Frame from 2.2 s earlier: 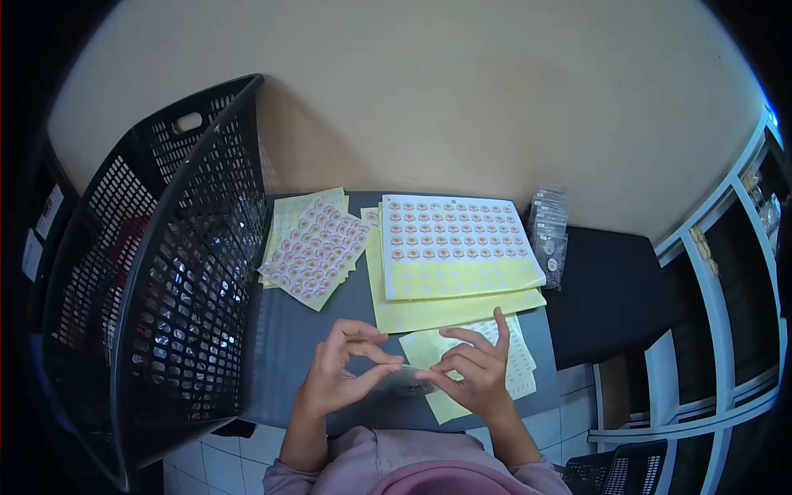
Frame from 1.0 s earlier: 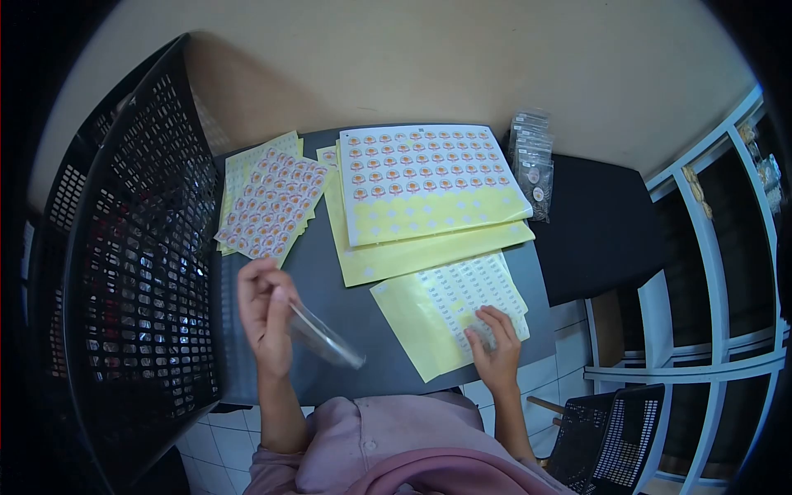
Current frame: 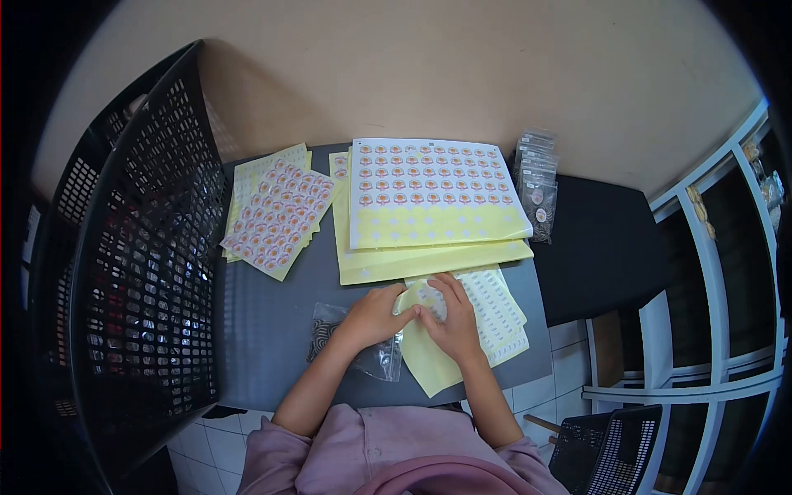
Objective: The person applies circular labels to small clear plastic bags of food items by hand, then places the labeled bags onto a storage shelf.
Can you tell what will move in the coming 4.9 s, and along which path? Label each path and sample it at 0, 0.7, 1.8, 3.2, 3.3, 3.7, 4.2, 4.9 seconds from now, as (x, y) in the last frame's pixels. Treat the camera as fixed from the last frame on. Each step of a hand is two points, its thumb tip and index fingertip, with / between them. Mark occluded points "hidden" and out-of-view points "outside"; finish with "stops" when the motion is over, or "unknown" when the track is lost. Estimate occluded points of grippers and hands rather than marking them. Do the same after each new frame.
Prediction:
clear zip bag of dark spiral snacks: (353, 344) (353, 344) (370, 306) (364, 266) (365, 265) (365, 261) (365, 261) (330, 280)
small white rectangular label: hidden (424, 294) (376, 369) (354, 272) (355, 271) (349, 268) (343, 270) hidden
left hand: (414, 313)/(400, 292) (416, 311)/(412, 288) (320, 254)/(330, 236) (342, 282)/(360, 248) (341, 281)/(360, 248) (339, 280)/(360, 248) (336, 277)/(355, 246) (273, 257)/(293, 250)
right hand: (422, 308)/(433, 281) (426, 299)/(431, 293) (381, 368)/(375, 319) (355, 280)/(361, 282) (353, 281)/(359, 280) (350, 281)/(353, 271) (351, 289)/(352, 269) (422, 266)/(427, 240)

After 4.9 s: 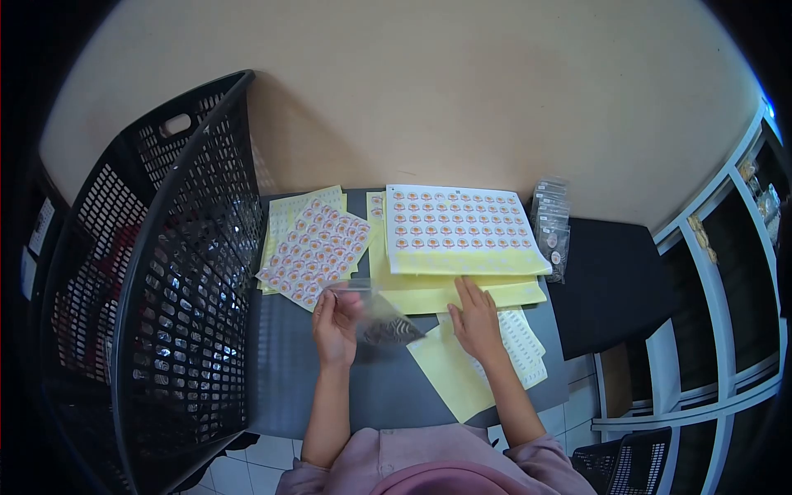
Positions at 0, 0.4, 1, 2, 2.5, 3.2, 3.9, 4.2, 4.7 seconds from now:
clear zip bag of dark spiral snacks: (379, 317) (383, 367) (392, 376) (403, 292) (410, 281) (407, 285) (407, 285) (407, 284) (371, 317)
large sheets of round orange-logo stickers: (463, 231) (463, 217) (462, 226) (471, 213) (460, 192) (446, 188) (449, 191) (452, 192) (468, 224)
round orange-logo sticker: hidden hidden hidden hidden hidden hidden hidden (435, 227) (487, 326)
left hand: (321, 293)/(341, 287) (388, 315)/(408, 315) (415, 318)/(424, 305) (408, 214)/(426, 231) (386, 224)/(407, 220) (380, 233)/(394, 220) (380, 234)/(395, 221) (380, 232)/(396, 224) (414, 253)/(416, 281)
right hand: (455, 306)/(460, 282) (462, 271)/(466, 237) (458, 279)/(451, 254) (466, 245)/(465, 242) (445, 231)/(449, 214) (438, 218)/(439, 213) (440, 222)/(439, 221) (437, 228)/(441, 228) (492, 317)/(496, 316)

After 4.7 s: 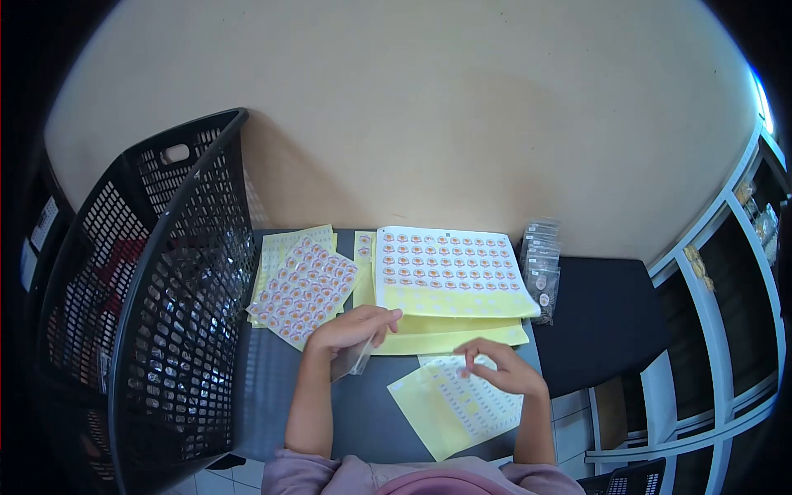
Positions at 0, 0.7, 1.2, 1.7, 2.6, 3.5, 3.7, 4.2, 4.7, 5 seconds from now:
clear zip bag of dark spiral snacks: (350, 360) (404, 351) (405, 347) (409, 351) (410, 360) (397, 359) (395, 363) (558, 333) (557, 299) (556, 302)
round orange-logo sticker: (464, 372) (457, 317) (420, 350) (409, 353) (416, 360) (400, 364) (400, 366) (557, 338) (562, 304) (556, 305)
small white rectangular label: hidden hidden hidden hidden hidden (371, 329) (365, 334) (473, 296) (532, 272) (536, 285)
left hand: (393, 302)/(396, 327) (391, 365)/(388, 336) (393, 353)/(399, 339) (395, 358)/(396, 332) (407, 378)/(406, 338) (394, 360)/(378, 331) (391, 359)/(369, 331) (392, 357)/(377, 327) (395, 358)/(390, 338) (393, 354)/(387, 337)
right hand: (469, 365)/(473, 363) (422, 363)/(459, 321) (434, 346)/(436, 345) (425, 349)/(432, 343) (430, 348)/(478, 307) (401, 369)/(440, 323) (397, 375)/(430, 331) (548, 343)/(551, 331) (561, 301)/(560, 302) (557, 306)/(563, 304)

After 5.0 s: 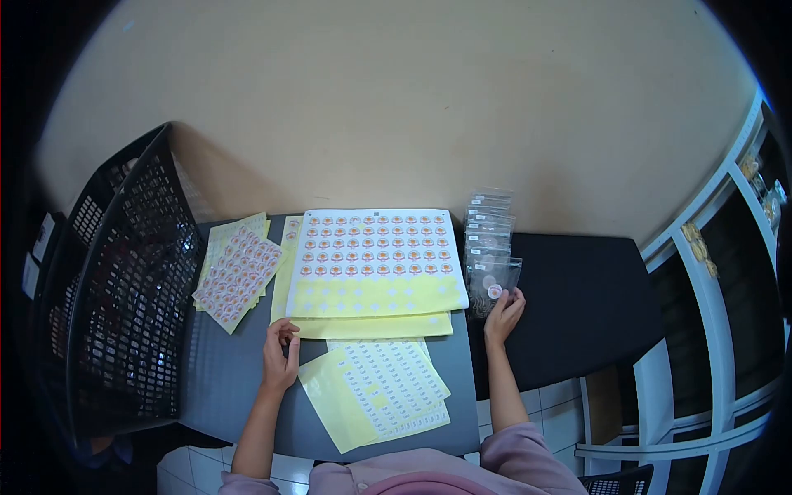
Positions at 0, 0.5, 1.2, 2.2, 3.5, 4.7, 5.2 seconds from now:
clear zip bag of dark spiral snacks: (494, 287) (473, 297) stops
clear zip bag of dark spiral snacks: hidden hidden hidden (132, 322) (117, 382) (221, 383) (222, 377)
round orange-logo sticker: (494, 291) (476, 298) stops
left hand: (294, 338)/(287, 320) (285, 341)/(288, 340) (213, 444)/(200, 422) (233, 440)/(216, 424) (223, 438)/(205, 430) (226, 372)/(181, 326) (224, 364)/(184, 329)
right hand: (504, 292)/(515, 289) (537, 279)/(541, 269) unknown

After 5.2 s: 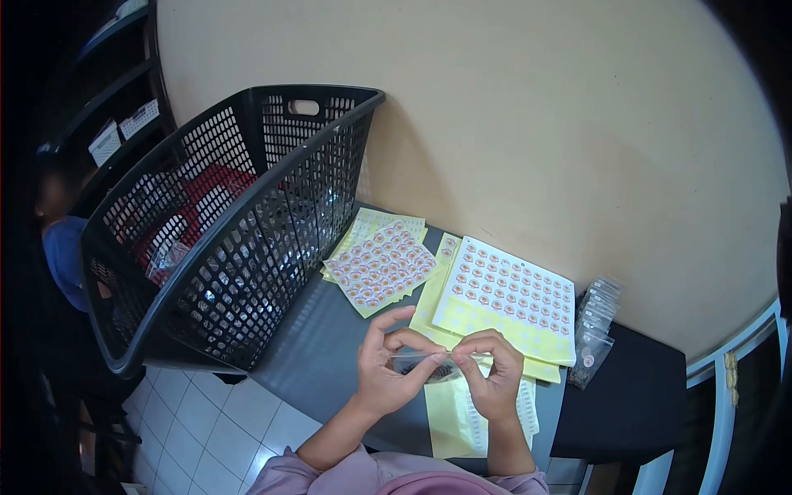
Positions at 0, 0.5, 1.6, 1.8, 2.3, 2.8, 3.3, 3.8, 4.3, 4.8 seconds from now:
clear zip bag of dark spiral snacks: (436, 366) (437, 372) (427, 388) (430, 404) (446, 410) (457, 429) (458, 416) (409, 383) (405, 392) (405, 392)
left hand: (438, 355)/(412, 308) (417, 361)/(399, 297) (426, 385)/(429, 328) (430, 401)/(445, 348) (445, 416)/(470, 371) (447, 423)/(454, 390) (441, 403)/(443, 368) (406, 344)/(408, 321) (456, 381)/(453, 362) (457, 390)/(462, 385)
right hand: (452, 355)/(461, 352) (459, 360)/(464, 355) (440, 384)/(439, 383) (446, 404)/(445, 402) (462, 417)/(461, 417) (482, 430)/(486, 434) (497, 416)/(501, 422) (467, 419)/(491, 404) (470, 387)/(485, 373) (470, 390)/(479, 384)

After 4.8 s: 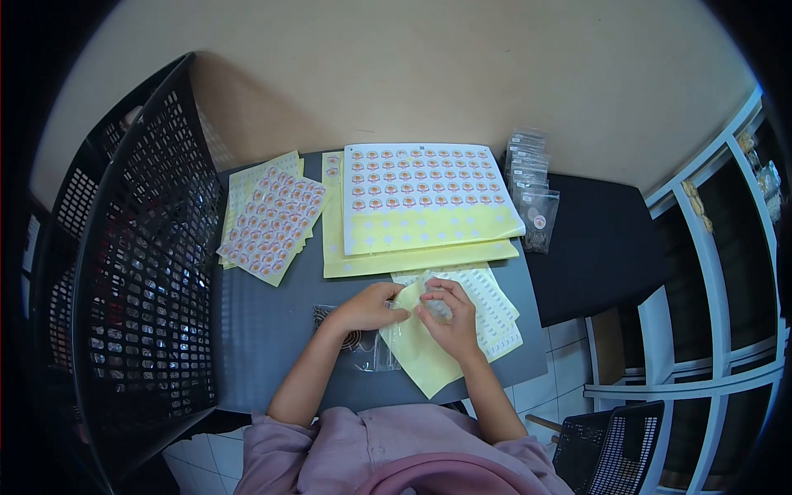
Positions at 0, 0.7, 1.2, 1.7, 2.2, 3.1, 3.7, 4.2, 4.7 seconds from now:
clear zip bag of dark spiral snacks: (356, 342) (356, 342) (363, 318) (403, 274) (402, 263) (402, 265) (406, 268) (333, 292) (344, 312)
small white rectangular label: hidden (431, 289) (374, 372) (420, 286) (387, 281) (381, 276) (381, 275) (306, 257) (327, 268)
left hand: (407, 316)/(410, 307) (404, 311)/(397, 282) (340, 269)/(343, 236) (380, 279)/(384, 259) (386, 291)/(386, 267) (383, 289)/(384, 265) (383, 290)/(386, 266) (303, 269)/(308, 251) (328, 277)/(339, 258)
right hand: (420, 309)/(427, 299) (429, 301)/(429, 296) (382, 371)/(374, 337) (424, 291)/(432, 286) (388, 291)/(392, 298) (379, 289)/(383, 285) (386, 293)/(394, 273) (428, 271)/(428, 265) (412, 253)/(407, 225)

